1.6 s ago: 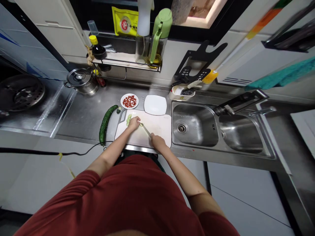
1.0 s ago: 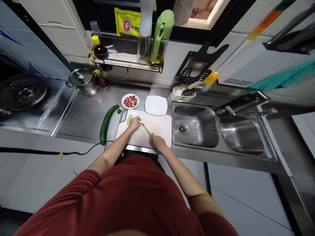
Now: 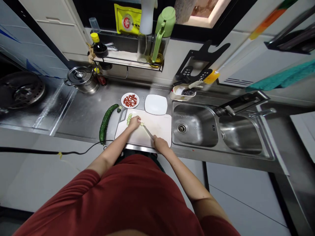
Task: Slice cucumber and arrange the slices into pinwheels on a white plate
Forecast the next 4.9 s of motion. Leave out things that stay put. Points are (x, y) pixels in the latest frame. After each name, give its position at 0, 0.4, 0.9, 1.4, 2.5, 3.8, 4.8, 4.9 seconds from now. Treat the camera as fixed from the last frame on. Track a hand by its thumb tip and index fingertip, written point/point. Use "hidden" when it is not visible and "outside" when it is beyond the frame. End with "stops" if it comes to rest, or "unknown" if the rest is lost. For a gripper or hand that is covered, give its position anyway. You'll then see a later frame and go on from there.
steel cleaver with black handle: (149, 133) (147, 132) (148, 132) (148, 132) (156, 136) (161, 136) (170, 128) (171, 127)
thin cucumber slice: (142, 123) (142, 123) (142, 123) (142, 124) (142, 123) (133, 125) (129, 124) hidden
left hand: (139, 122)/(141, 120) (139, 122)/(141, 120) (139, 122)/(141, 120) (139, 122)/(141, 120) (140, 124)/(141, 123) (133, 126)/(132, 124) (126, 124)/(127, 122) (129, 123)/(129, 120)
right hand: (156, 141)/(154, 139) (155, 139)/(152, 137) (155, 139)/(152, 137) (155, 139)/(152, 137) (159, 144)/(159, 143) (164, 143)/(164, 142) unknown

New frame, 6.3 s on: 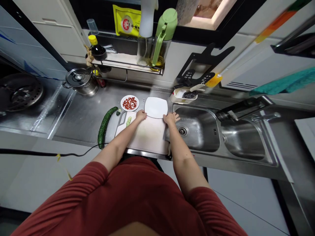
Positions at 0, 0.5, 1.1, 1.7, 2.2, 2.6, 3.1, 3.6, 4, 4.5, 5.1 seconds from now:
white squarish plate: (156, 108) (153, 110) (148, 125) (146, 129) stops
thin cucumber slice: hidden hidden hidden (127, 129) (127, 129) (127, 129) (126, 129) (126, 128) (126, 128) (138, 126) (143, 128)
left hand: (147, 115)/(146, 114) (143, 116)/(142, 116) (137, 131)/(135, 131) (136, 135)/(134, 134) (136, 136)/(134, 135) (133, 135)/(132, 135) (125, 130)/(124, 128) (125, 130)/(125, 128) (126, 129)/(126, 128) (137, 128)/(136, 125) (141, 125)/(141, 124)
right hand: (165, 115)/(167, 116) (163, 118)/(164, 119) (159, 133)/(161, 134) (157, 136)/(158, 138) (157, 137)/(157, 138) (156, 137)/(157, 138) (157, 137)/(159, 135) (159, 137)/(159, 134) (158, 136)/(157, 134) (148, 130)/(147, 128) (146, 128)/(146, 129)

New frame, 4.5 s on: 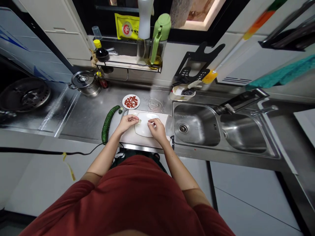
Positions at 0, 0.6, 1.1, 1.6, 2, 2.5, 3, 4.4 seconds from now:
thin cucumber slice: (140, 121) (145, 121) (147, 119) (148, 117) (148, 117) stops
left hand: (139, 122)/(138, 120) (143, 118)/(143, 118) (146, 117)/(148, 116) (147, 118)/(145, 112) (147, 116)/(146, 111) (147, 116)/(148, 112) stops
right hand: (150, 123)/(148, 122) (148, 120)/(148, 122) (149, 120)/(148, 121) (149, 120)/(149, 121) (150, 119)/(149, 120) (150, 119)/(149, 119) (150, 117)/(150, 118) (150, 116)/(151, 116)

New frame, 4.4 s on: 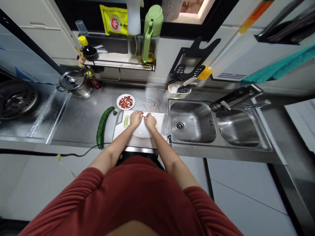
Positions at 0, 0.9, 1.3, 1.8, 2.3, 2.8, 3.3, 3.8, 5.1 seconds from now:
thin cucumber slice: hidden hidden hidden hidden (125, 127) (124, 126) (124, 126) (124, 125) (137, 115)
left hand: (143, 116)/(143, 114) (143, 116)/(143, 114) (142, 116)/(143, 113) (138, 119)/(138, 117) (124, 129)/(123, 126) (124, 127)/(123, 126) (124, 127)/(124, 126) (124, 127)/(124, 127) (136, 118)/(135, 114)
right hand: (146, 116)/(147, 116) (145, 116)/(147, 117) (146, 117)/(147, 117) (146, 120)/(146, 120) (149, 125)/(149, 125) (149, 126)/(148, 124) (144, 122)/(144, 117) (144, 122)/(144, 117) (138, 117)/(138, 118)

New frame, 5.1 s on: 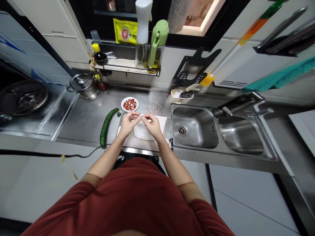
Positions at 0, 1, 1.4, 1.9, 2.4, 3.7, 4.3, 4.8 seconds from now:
thin cucumber slice: (141, 116) (142, 121) (142, 123) (142, 122) (143, 122) (146, 118) stops
left hand: (141, 118)/(139, 115) (141, 117)/(141, 123) (141, 123)/(139, 120) (142, 123)/(137, 118) (142, 123)/(139, 117) (144, 120)/(144, 119) stops
right hand: (142, 117)/(142, 118) (144, 120)/(143, 122) (144, 122)/(143, 123) (144, 121)/(144, 123) (144, 121)/(143, 123) (149, 117)/(150, 118) stops

